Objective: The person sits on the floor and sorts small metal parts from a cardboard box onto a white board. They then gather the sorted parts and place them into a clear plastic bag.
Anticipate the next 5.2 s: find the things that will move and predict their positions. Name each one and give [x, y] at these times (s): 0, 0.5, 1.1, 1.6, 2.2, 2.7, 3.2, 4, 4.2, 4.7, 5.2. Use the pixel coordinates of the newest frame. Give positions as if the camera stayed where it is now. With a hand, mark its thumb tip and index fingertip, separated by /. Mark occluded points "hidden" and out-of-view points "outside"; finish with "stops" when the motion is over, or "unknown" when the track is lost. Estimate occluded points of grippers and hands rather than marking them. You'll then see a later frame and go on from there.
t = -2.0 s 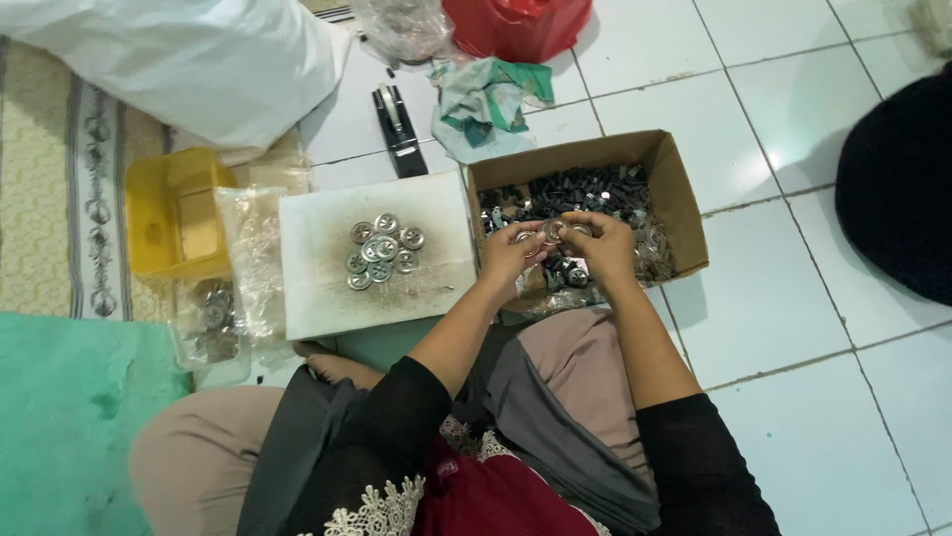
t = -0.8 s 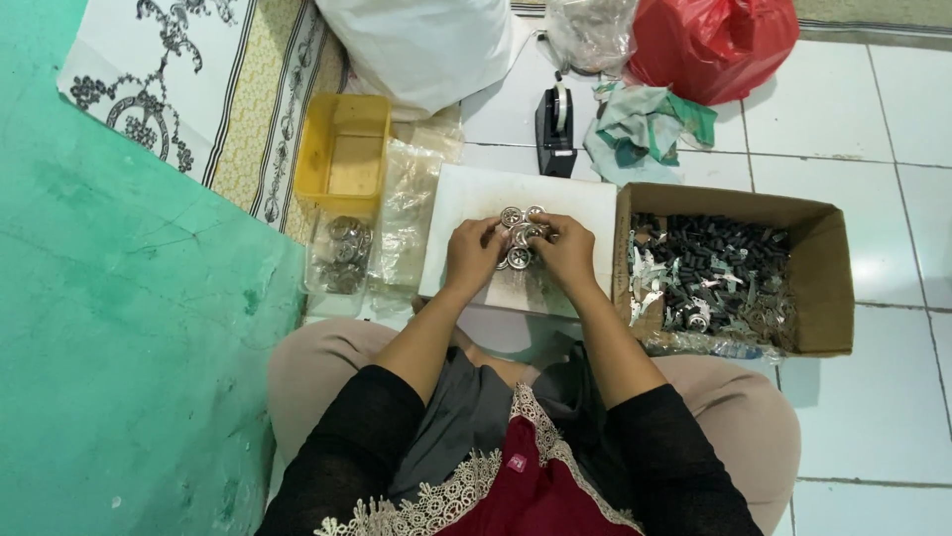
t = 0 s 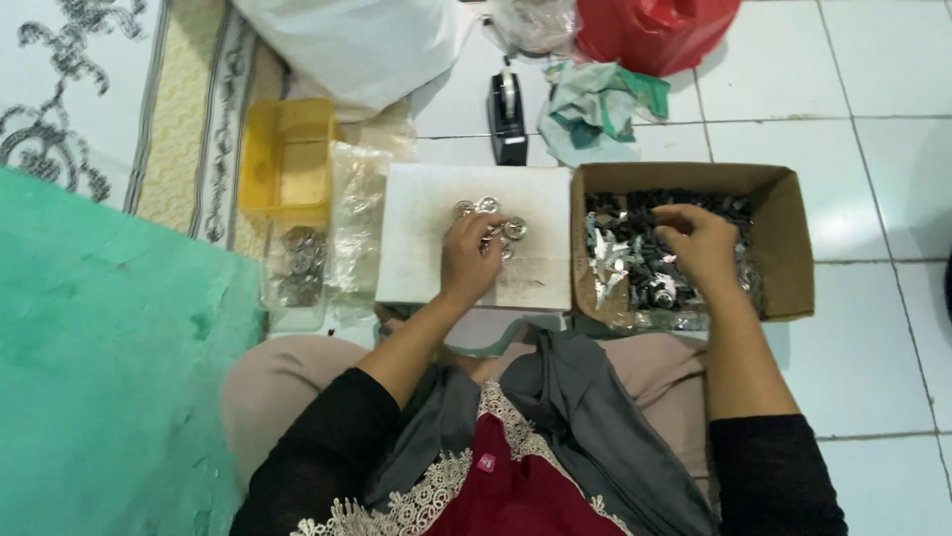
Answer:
bunch of round metal discs: hidden hidden hidden hidden hidden [713, 296] [713, 297] [714, 290] [712, 289] [693, 273] [668, 257]
left hand: [496, 237]/[508, 222] [677, 283]/[688, 276] [710, 298]/[707, 280] [709, 281]/[708, 268] [695, 273]/[699, 261] [706, 302]/[720, 280] [701, 292]/[711, 280] [696, 299]/[694, 297] [696, 290]/[694, 288] [673, 276]/[666, 256] [656, 255]/[654, 241]
right hand: [663, 233]/[658, 210] [759, 286]/[755, 270] [739, 282]/[730, 283] [711, 270]/[715, 268] [703, 288]/[727, 281] [722, 287]/[727, 278] [729, 299]/[715, 285] [726, 286]/[729, 279] [720, 291]/[719, 282] [723, 274]/[730, 266] [680, 253]/[681, 249]

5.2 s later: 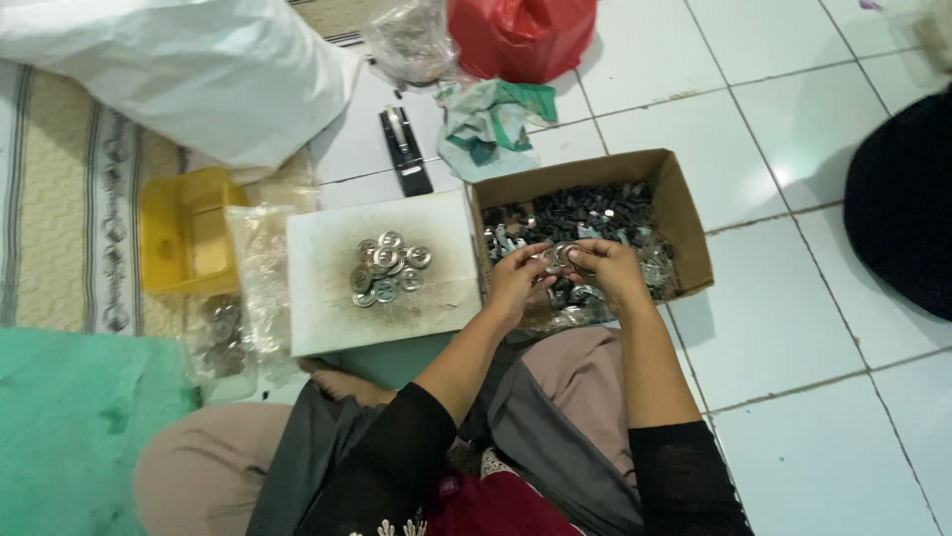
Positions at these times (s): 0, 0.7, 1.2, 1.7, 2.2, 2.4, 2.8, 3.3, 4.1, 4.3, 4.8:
small clear plastic bag: hidden hidden hidden hidden hidden hidden hidden hidden [223, 289] [198, 281] [241, 319]
bunch of round metal discs: [559, 259] [382, 298] [365, 282] [336, 294] hidden hidden hidden hidden hidden hidden hidden
left hand: [546, 259]/[545, 246] [369, 309]/[361, 272] [343, 286]/[343, 257] [319, 291]/[316, 269] [232, 356]/[234, 329] [238, 343]/[239, 321] [252, 339]/[257, 318] [252, 355]/[255, 315] [221, 332]/[218, 309] [216, 322]/[194, 299] [233, 320]/[214, 303]
right hand: [568, 253]/[572, 248] [387, 301]/[390, 281] [387, 284]/[382, 261] [329, 290]/[318, 277] [252, 349]/[237, 319] [247, 348]/[232, 313] [281, 327]/[281, 321] [273, 332]/[275, 337] [242, 323]/[247, 319] [217, 312]/[228, 313] [260, 303]/[275, 310]

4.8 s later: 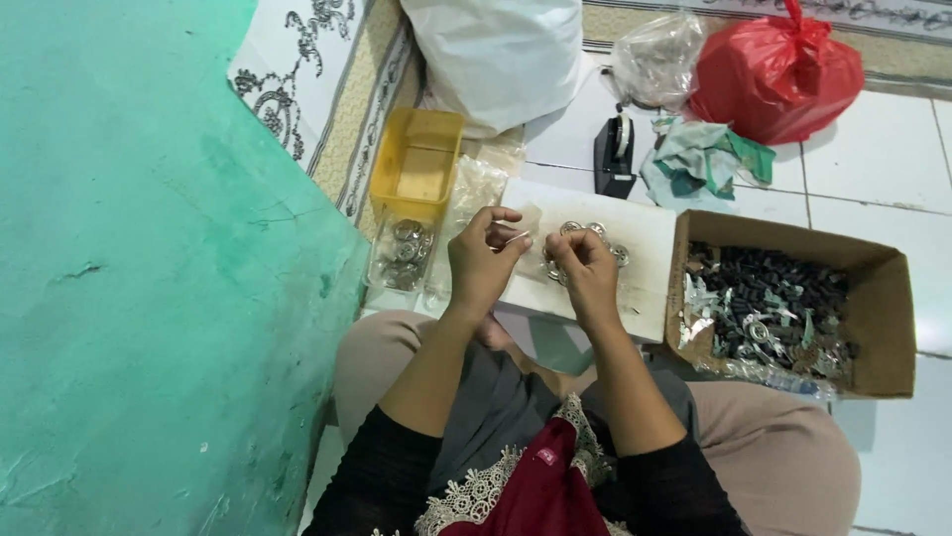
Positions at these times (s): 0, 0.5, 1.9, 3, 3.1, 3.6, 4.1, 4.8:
small clear plastic bag: [528, 243] [561, 268] [550, 273] [547, 277] [550, 279] [535, 281] [529, 275] [555, 271]
left hand: [526, 240]/[518, 221] [562, 287]/[542, 236] [528, 264]/[534, 264] [544, 298]/[552, 262] [549, 307]/[553, 310] [519, 273]/[526, 280] [511, 268]/[514, 271] [543, 286]/[548, 267]
right hand: [548, 235]/[552, 246] [565, 269]/[558, 273] [543, 294]/[564, 259] [533, 273]/[578, 230] [539, 275]/[579, 225] [525, 301]/[526, 237] [543, 278]/[550, 242] [576, 280]/[582, 249]

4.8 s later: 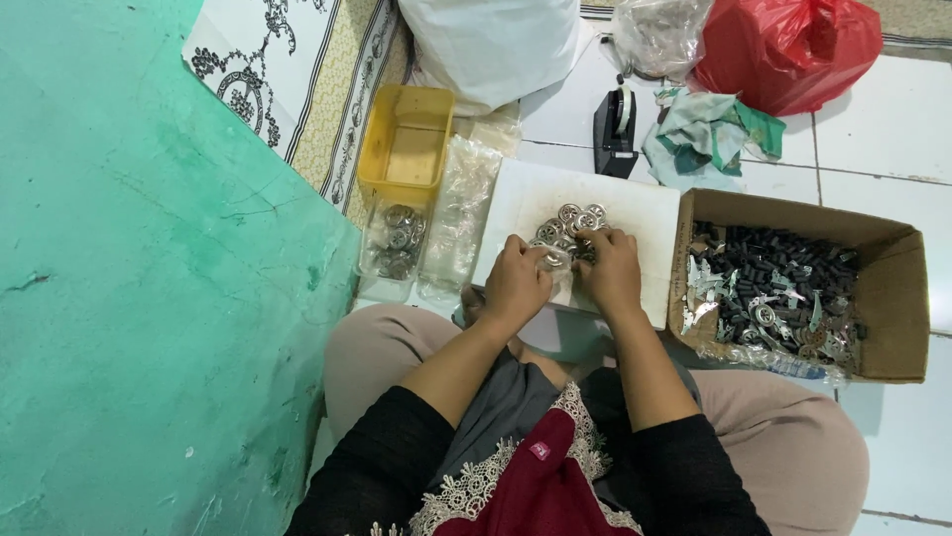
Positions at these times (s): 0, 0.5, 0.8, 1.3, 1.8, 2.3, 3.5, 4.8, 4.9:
small clear plastic bag: [552, 261] [554, 260] [556, 260] [553, 256] [531, 255] [531, 253] [536, 247] stops
stack of round metal discs: [586, 249] [600, 246] [606, 246] [621, 243] [554, 240] [547, 238] [545, 244] hidden hidden
left hand: [539, 276]/[544, 256] [538, 272]/[545, 259] [539, 270]/[546, 259] [541, 270]/[545, 255] [541, 259]/[539, 237] [539, 255]/[538, 226] [529, 249]/[534, 222] [530, 250]/[541, 226] [530, 251]/[542, 227]
right hand: [575, 267]/[580, 236] [579, 265]/[606, 222] [584, 266]/[610, 222] [610, 253]/[619, 237] [541, 255]/[540, 228] [547, 254]/[539, 216] [553, 245]/[552, 208] [593, 272]/[611, 230] [591, 269]/[604, 234]

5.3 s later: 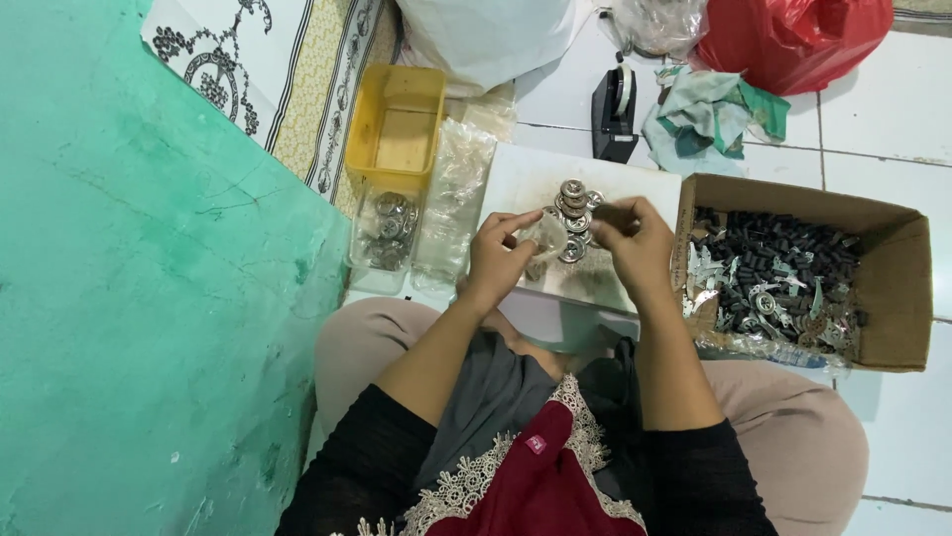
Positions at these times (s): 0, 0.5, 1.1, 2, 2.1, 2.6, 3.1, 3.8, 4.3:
stack of round metal discs: [613, 217] [546, 226] hidden hidden hidden hidden hidden hidden hidden
stack of round metal discs: hidden hidden [574, 194] [573, 213] [576, 210] [538, 200] [541, 226] hidden hidden
left hand: [529, 247]/[539, 214] [529, 242]/[535, 205] [516, 244]/[530, 217] [521, 233]/[535, 209] [518, 232]/[533, 202] [510, 221]/[506, 200] [515, 235]/[515, 201] [509, 232]/[513, 212] [518, 232]/[521, 210]
right hand: [588, 226]/[606, 211] [534, 235]/[543, 215] [577, 230]/[580, 201] [583, 214]/[575, 201] [593, 212]/[579, 201] [528, 207]/[537, 169] [540, 231]/[548, 194] [562, 255]/[555, 234] [566, 251]/[567, 199]

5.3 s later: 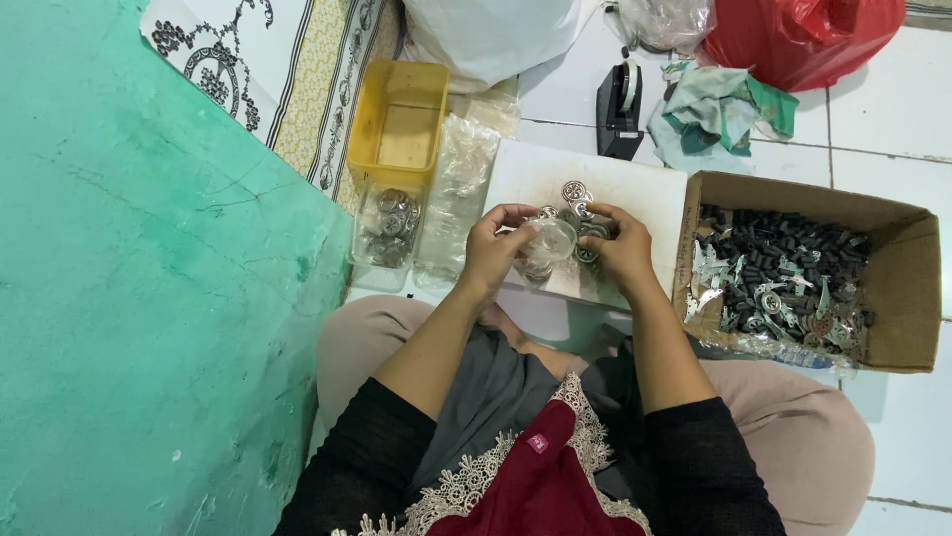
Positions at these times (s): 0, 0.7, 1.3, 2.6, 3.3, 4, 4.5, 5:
small clear plastic bag: [544, 247] [541, 249] [533, 244] [528, 233] [531, 234] [521, 236] stops
stack of round metal discs: [592, 231] [570, 212] [545, 225] hidden hidden hidden hidden hidden
stack of round metal discs: hidden hidden hidden [570, 212] [574, 215] [585, 191] [521, 213] [522, 217]
left hand: [538, 229]/[535, 210] [532, 223]/[529, 208] [526, 224]/[520, 197] [511, 225]/[513, 205] [525, 224]/[524, 208] [515, 205]/[513, 196] [508, 201]/[508, 189] [507, 203]/[503, 188]
right hand: [580, 242]/[588, 207] [561, 219]/[587, 173] [549, 236]/[549, 199] [556, 233]/[559, 192] [567, 231]/[570, 201] [564, 181]/[589, 150] [520, 219]/[513, 180] [525, 227]/[514, 164]

